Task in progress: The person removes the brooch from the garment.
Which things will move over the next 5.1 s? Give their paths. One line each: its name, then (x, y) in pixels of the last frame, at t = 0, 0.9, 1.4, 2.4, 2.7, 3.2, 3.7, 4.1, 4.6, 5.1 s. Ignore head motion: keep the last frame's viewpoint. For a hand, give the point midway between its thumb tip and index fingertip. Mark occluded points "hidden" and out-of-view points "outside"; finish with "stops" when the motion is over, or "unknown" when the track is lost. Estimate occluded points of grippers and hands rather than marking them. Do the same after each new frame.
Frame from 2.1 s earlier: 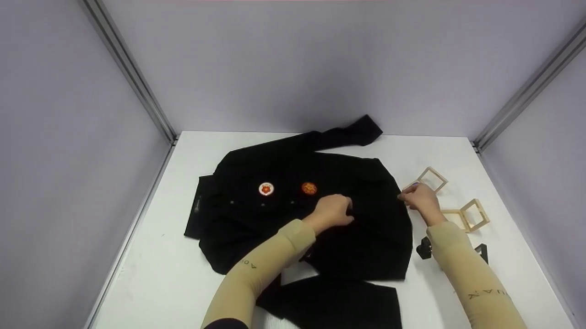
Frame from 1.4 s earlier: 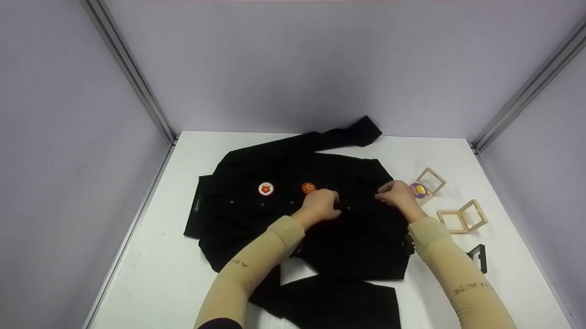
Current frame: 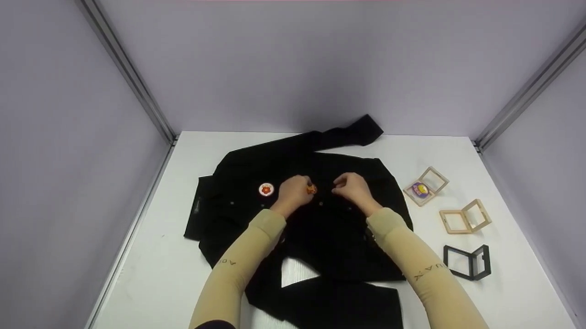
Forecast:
right hand: (333, 188) (318, 187) (315, 188) (313, 191) (313, 190) (313, 189) (313, 186) stops

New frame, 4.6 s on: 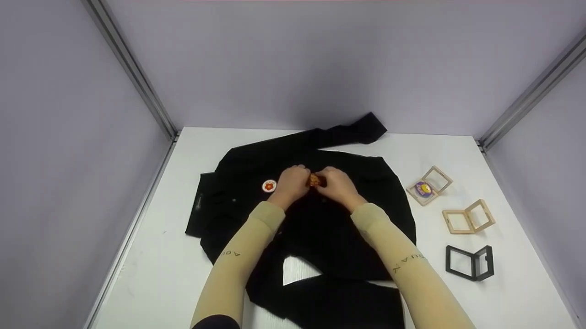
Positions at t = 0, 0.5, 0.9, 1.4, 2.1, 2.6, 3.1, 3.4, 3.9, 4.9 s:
left hand: (304, 182) (304, 181) (304, 180) (304, 180) (305, 181) (306, 179) (306, 179) (306, 178) (307, 176) (314, 167)
right hand: (315, 181) (316, 181) (313, 179) (315, 180) (316, 182) (315, 181) (314, 179) (315, 177) (317, 174) (320, 170)

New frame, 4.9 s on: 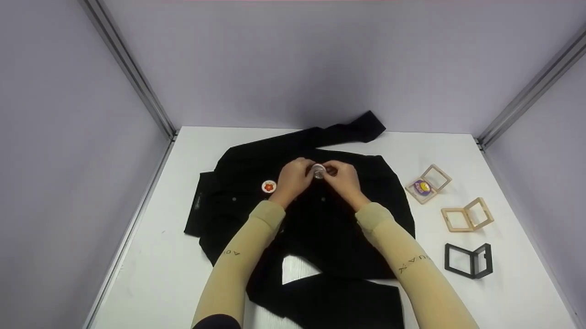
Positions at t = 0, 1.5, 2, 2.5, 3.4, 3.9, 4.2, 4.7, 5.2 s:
left hand: (313, 166) (312, 172) (315, 175) (315, 175) (312, 178) stops
right hand: (319, 168) (321, 174) (321, 177) stops

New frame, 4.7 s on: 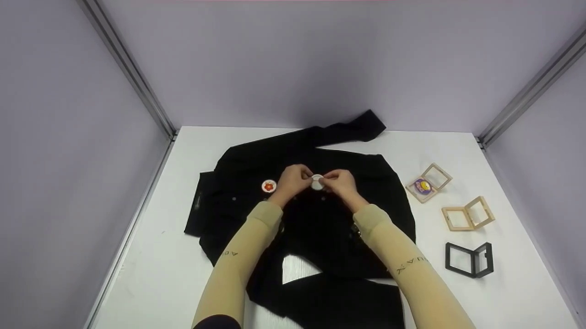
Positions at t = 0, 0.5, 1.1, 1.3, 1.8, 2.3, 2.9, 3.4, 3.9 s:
round orange-red brooch with yellow star: (317, 182) (317, 181) (321, 178) (322, 177) (325, 178) (329, 177) (337, 176) (345, 177) (354, 179)
left hand: (310, 178) (310, 177) (313, 175) (316, 175) (318, 177) (321, 177) (330, 177) (337, 178) (345, 181)
right hand: (320, 180) (321, 179) (325, 177) (326, 177) (331, 176) (334, 176) (342, 175) (350, 175) (360, 176)

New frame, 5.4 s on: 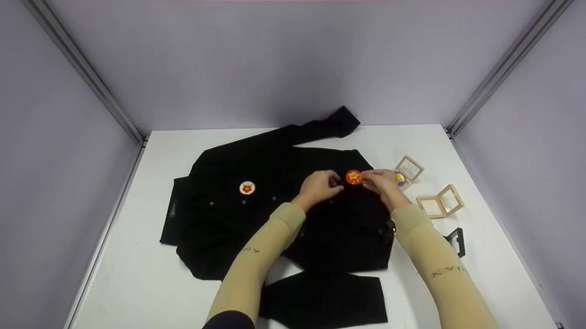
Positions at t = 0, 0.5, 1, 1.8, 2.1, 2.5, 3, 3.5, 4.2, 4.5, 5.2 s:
round orange-red brooch with yellow star: (353, 177) (361, 178) (367, 180) (383, 181) (390, 181) (400, 181) (410, 183) (420, 185) (424, 191) (427, 194) (432, 198)
left hand: (340, 184) (343, 185) (348, 187) (356, 190) (360, 190) (362, 191) (367, 193) (369, 193) (370, 197) stops
right hand: (360, 174) (367, 175) (373, 176) (390, 179) (397, 180) (407, 180) (418, 182) (427, 185) (430, 192) (433, 197) (441, 201)

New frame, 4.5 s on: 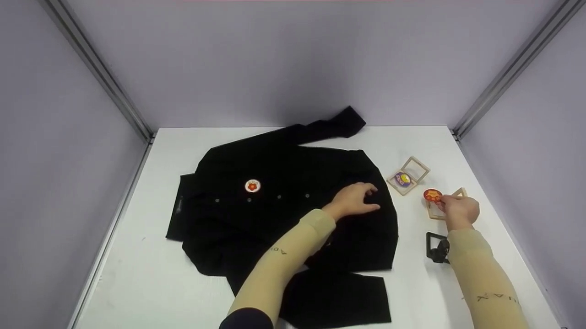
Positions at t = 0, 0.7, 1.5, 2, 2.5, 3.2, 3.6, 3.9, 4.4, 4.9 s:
round orange-red brooch with yellow star: (433, 196) (438, 199) (437, 206) (438, 208) (437, 206) (436, 206) (436, 204) (437, 204) (440, 206) (443, 209)
left hand: (376, 199) (376, 201) (372, 201) (365, 199) (362, 199) (355, 198) (352, 198) (351, 198) (341, 193) (331, 188)
right hand: (439, 198) (447, 203) (452, 209) (450, 211) (445, 209) (444, 209) (440, 208) (446, 209) (430, 205) (405, 191)

